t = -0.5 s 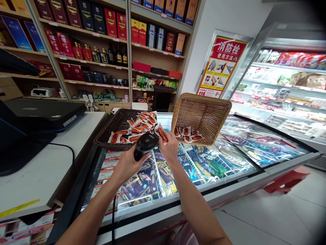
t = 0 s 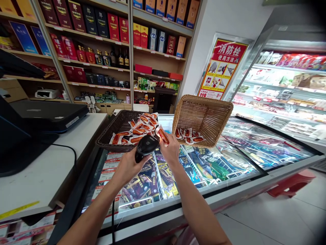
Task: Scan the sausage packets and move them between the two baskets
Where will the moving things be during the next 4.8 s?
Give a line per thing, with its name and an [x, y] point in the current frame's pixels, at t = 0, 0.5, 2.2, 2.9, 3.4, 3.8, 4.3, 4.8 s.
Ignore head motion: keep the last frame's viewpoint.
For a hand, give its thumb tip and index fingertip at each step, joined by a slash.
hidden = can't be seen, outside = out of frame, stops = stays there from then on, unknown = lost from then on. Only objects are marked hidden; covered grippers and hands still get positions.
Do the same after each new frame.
black handheld barcode scanner: [146, 146] [141, 142] [118, 133] [143, 143] [143, 143] [136, 138] [101, 134] [112, 134]
red and white sausage packet: [163, 136] [171, 132] hidden hidden hidden hidden hidden hidden
red and white sausage packet: hidden hidden [159, 130] [165, 133] [167, 133] [190, 138] hidden hidden
left hand: [151, 156]/[144, 155] [147, 152]/[139, 155] [126, 139]/[123, 143] [147, 152]/[139, 158] [148, 152]/[140, 157] [142, 145]/[135, 152] [112, 136]/[112, 141] [119, 138]/[119, 142]
right hand: [163, 138]/[162, 132] [170, 135]/[173, 133] [157, 135]/[159, 131] [164, 135]/[167, 134] [167, 134]/[170, 133] [189, 133]/[189, 127] [149, 133]/[147, 133] [142, 134]/[143, 135]

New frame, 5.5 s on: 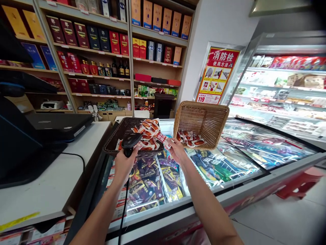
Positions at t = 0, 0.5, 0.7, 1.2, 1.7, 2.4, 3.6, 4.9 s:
black handheld barcode scanner: [131, 142] [135, 143] [135, 143] [139, 144] [146, 148] [137, 144] [119, 141] [145, 147]
red and white sausage packet: hidden hidden hidden hidden hidden hidden [139, 137] [167, 137]
left hand: [139, 147]/[134, 152] [142, 149]/[136, 155] [142, 149]/[136, 155] [146, 152]/[139, 157] [152, 156]/[144, 162] [144, 149]/[138, 155] [126, 145]/[125, 148] [151, 155]/[143, 161]
right hand: [168, 138]/[170, 140] [175, 134]/[175, 137] [170, 137]/[170, 140] [168, 141]/[168, 138] [168, 141]/[167, 140] [193, 136]/[199, 132] [143, 141]/[141, 137] [168, 139]/[170, 141]

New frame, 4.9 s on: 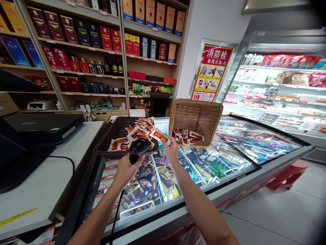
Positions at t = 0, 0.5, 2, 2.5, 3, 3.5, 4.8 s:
black handheld barcode scanner: [139, 148] [140, 148] [140, 148] [126, 142] [114, 142] [120, 142] [137, 147]
red and white sausage packet: [161, 137] [161, 136] [163, 136] [185, 136] hidden hidden hidden
red and white sausage packet: hidden hidden hidden hidden [141, 141] [150, 136] [159, 137]
left hand: [145, 155]/[138, 162] [145, 156]/[139, 161] [145, 155]/[138, 162] [134, 147]/[128, 156] [122, 144]/[120, 152] [127, 146]/[124, 152] [144, 152]/[137, 163]
right hand: [163, 138]/[165, 140] [163, 138]/[166, 142] [164, 138]/[167, 140] [187, 133]/[187, 134] [144, 150]/[139, 145] [150, 138]/[154, 136] [162, 139]/[164, 140]

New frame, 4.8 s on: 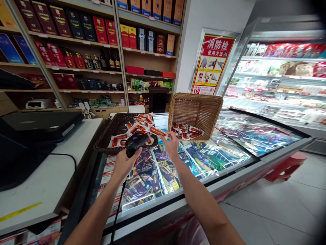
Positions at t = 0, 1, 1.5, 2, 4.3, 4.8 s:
black handheld barcode scanner: [135, 142] [107, 139] [94, 138] hidden [82, 137] [90, 137]
red and white sausage packet: hidden hidden [115, 140] [143, 130] hidden hidden
right hand: [160, 134]/[163, 135] [164, 130]/[166, 126] [110, 146]/[120, 136] [142, 135]/[141, 130] [141, 134]/[139, 130] [111, 144]/[121, 143]

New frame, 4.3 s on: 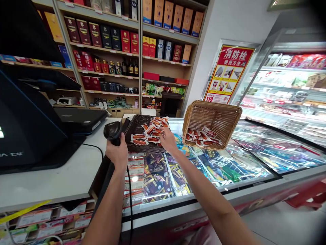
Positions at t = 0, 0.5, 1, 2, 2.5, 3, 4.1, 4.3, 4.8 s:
black handheld barcode scanner: [113, 131] [119, 132] [148, 135] [162, 143] [159, 141] [140, 133] [130, 134] [137, 134] [141, 136]
red and white sausage packet: [139, 137] [138, 138] [177, 134] [182, 137] [193, 136] hidden hidden hidden hidden
red and white sausage packet: hidden hidden hidden hidden hidden hidden [157, 132] [174, 135] [174, 134]
left hand: [122, 134]/[118, 137] [127, 135]/[124, 138] [155, 141]/[149, 150] [167, 150]/[158, 156] [165, 148]/[157, 155] [148, 137]/[143, 144] [137, 136]/[136, 142] [145, 138]/[141, 145] [148, 140]/[144, 146]
right hand: [159, 134]/[157, 130] [132, 140]/[140, 140] [174, 136]/[178, 135] [180, 138]/[183, 135] [191, 136]/[193, 138] [198, 135]/[202, 129] [157, 137]/[157, 133] [172, 137]/[173, 134] [176, 137]/[176, 138]

